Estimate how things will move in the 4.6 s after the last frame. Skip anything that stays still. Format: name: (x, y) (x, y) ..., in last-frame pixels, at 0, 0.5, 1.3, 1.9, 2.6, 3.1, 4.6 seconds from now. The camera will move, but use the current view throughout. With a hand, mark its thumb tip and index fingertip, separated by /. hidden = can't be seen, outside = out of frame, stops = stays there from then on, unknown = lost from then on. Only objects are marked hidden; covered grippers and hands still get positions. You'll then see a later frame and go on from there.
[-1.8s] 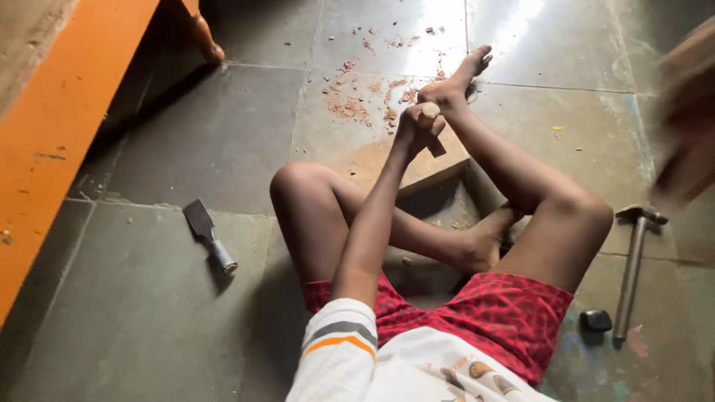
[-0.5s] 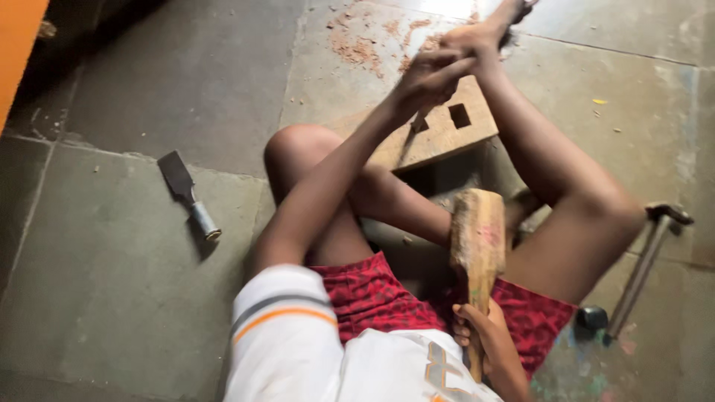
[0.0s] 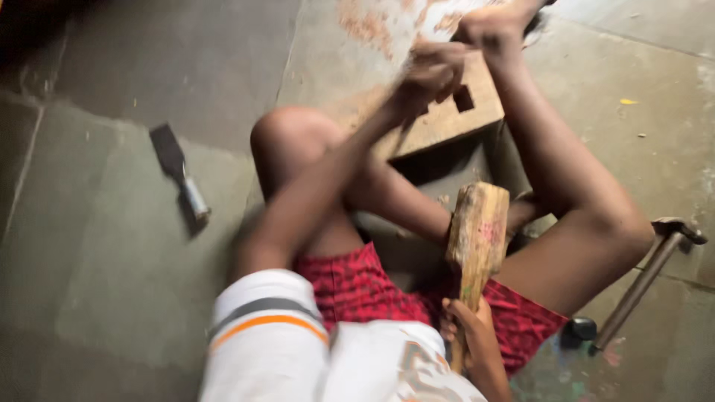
wooden mallet: (478, 230) (476, 222) (469, 214) (464, 204) (470, 203) (467, 211) (471, 221)
narrow chisel with wooden handle: (421, 100) (413, 107) (465, 76) (433, 76) (478, 85) (502, 83) (499, 79)
left hand: (476, 56)/(479, 70) (479, 46)/(473, 68) (495, 64)/(488, 70) (472, 56)/(451, 70) (512, 72)/(492, 78) (531, 82)/(518, 73) (526, 73)/(513, 62)
right hand: (447, 303)/(454, 301) (446, 292)/(455, 288) (438, 283)/(443, 279) (433, 264)/(443, 257) (430, 259)/(439, 244) (427, 269)/(434, 257) (424, 282)/(436, 277)

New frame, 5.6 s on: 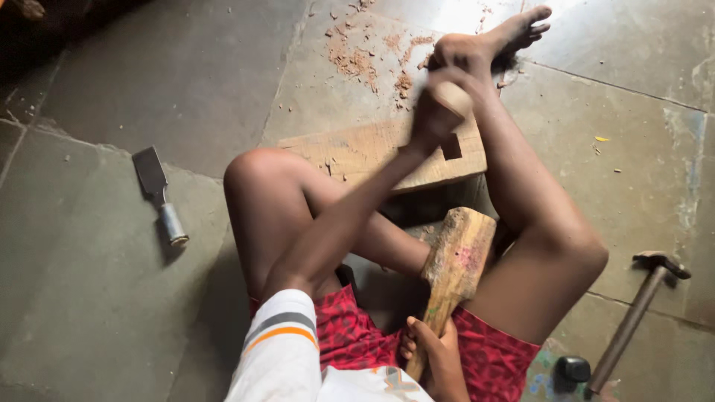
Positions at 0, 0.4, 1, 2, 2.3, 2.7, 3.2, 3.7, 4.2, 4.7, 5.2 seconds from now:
wooden mallet: (460, 255) (461, 256) (457, 263) (454, 274) (454, 268) (454, 265) (456, 260) (455, 256) (454, 244) (489, 153) (589, 104)
narrow chisel with wooden handle: (442, 112) (370, 65) (406, 106) (424, 117) (418, 103) (436, 99) (423, 96) (433, 110) (429, 123) (433, 119) (436, 116)
left hand: (490, 109)/(480, 111) (360, 21)/(356, 13) (445, 75)/(426, 100) (470, 107)/(441, 119) (468, 83)/(437, 99) (470, 98)/(459, 79) (470, 88)/(436, 72) (456, 113)/(454, 70) (446, 136)/(454, 112) (444, 147)/(468, 108) (443, 131)/(453, 108)
right hand: (412, 320)/(425, 318) (412, 321)/(426, 317) (407, 331)/(418, 329) (401, 341)/(410, 340) (403, 335)/(410, 336) (404, 332)/(413, 332) (406, 328)/(417, 326) (408, 323)/(420, 321) (421, 316)/(432, 305) (455, 274)/(467, 258) (470, 246)/(481, 234)

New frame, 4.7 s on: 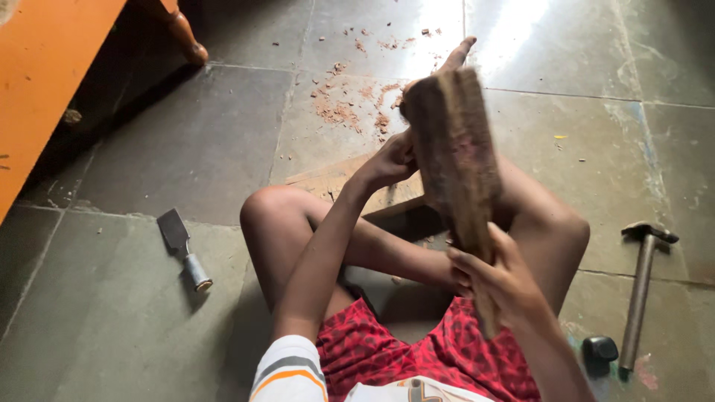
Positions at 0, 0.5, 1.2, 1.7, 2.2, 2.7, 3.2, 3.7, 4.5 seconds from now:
wooden mallet: (455, 151) (512, 95) (427, 142) (637, 45) (608, 37) (528, 180) (471, 267) (454, 265) (458, 266)
narrow chisel with wooden handle: (407, 141) (410, 139) (406, 135) (404, 133) (405, 137) (405, 127) (414, 139) (421, 132) (397, 138)
left hand: (422, 163)/(433, 128) (418, 150)/(422, 130) (415, 147)/(419, 131) (421, 139)/(421, 119) (422, 142)/(418, 127) (439, 123)/(426, 91) (445, 123)/(450, 119) (452, 88)/(453, 88) (404, 113)/(399, 88)
right hand: (453, 256)/(461, 242) (457, 225)/(464, 215) (423, 223)/(431, 220) (491, 158)/(501, 134) (502, 151)/(520, 128) (487, 275)/(492, 270) (449, 350)/(460, 341) (441, 343)/(450, 330) (446, 344)/(457, 334)

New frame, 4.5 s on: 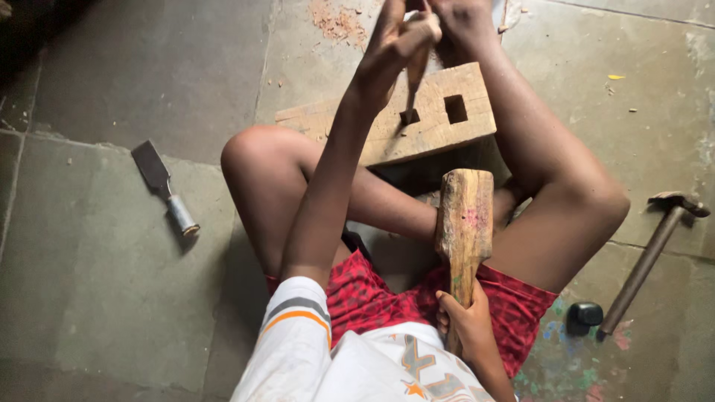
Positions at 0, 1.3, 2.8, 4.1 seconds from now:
wooden mallet: (465, 218) (464, 215) (472, 80) (500, 193)
narrow chisel with wooden handle: (417, 67) (413, 67) hidden (437, 65)
left hand: (431, 32)/outside (448, 40)/(446, 38) (455, 57)/(449, 67) (492, 8)/(489, 19)
right hand: (439, 294)/(452, 285) (439, 291)/(452, 282) (467, 202)/(475, 183) (458, 267)/(465, 266)

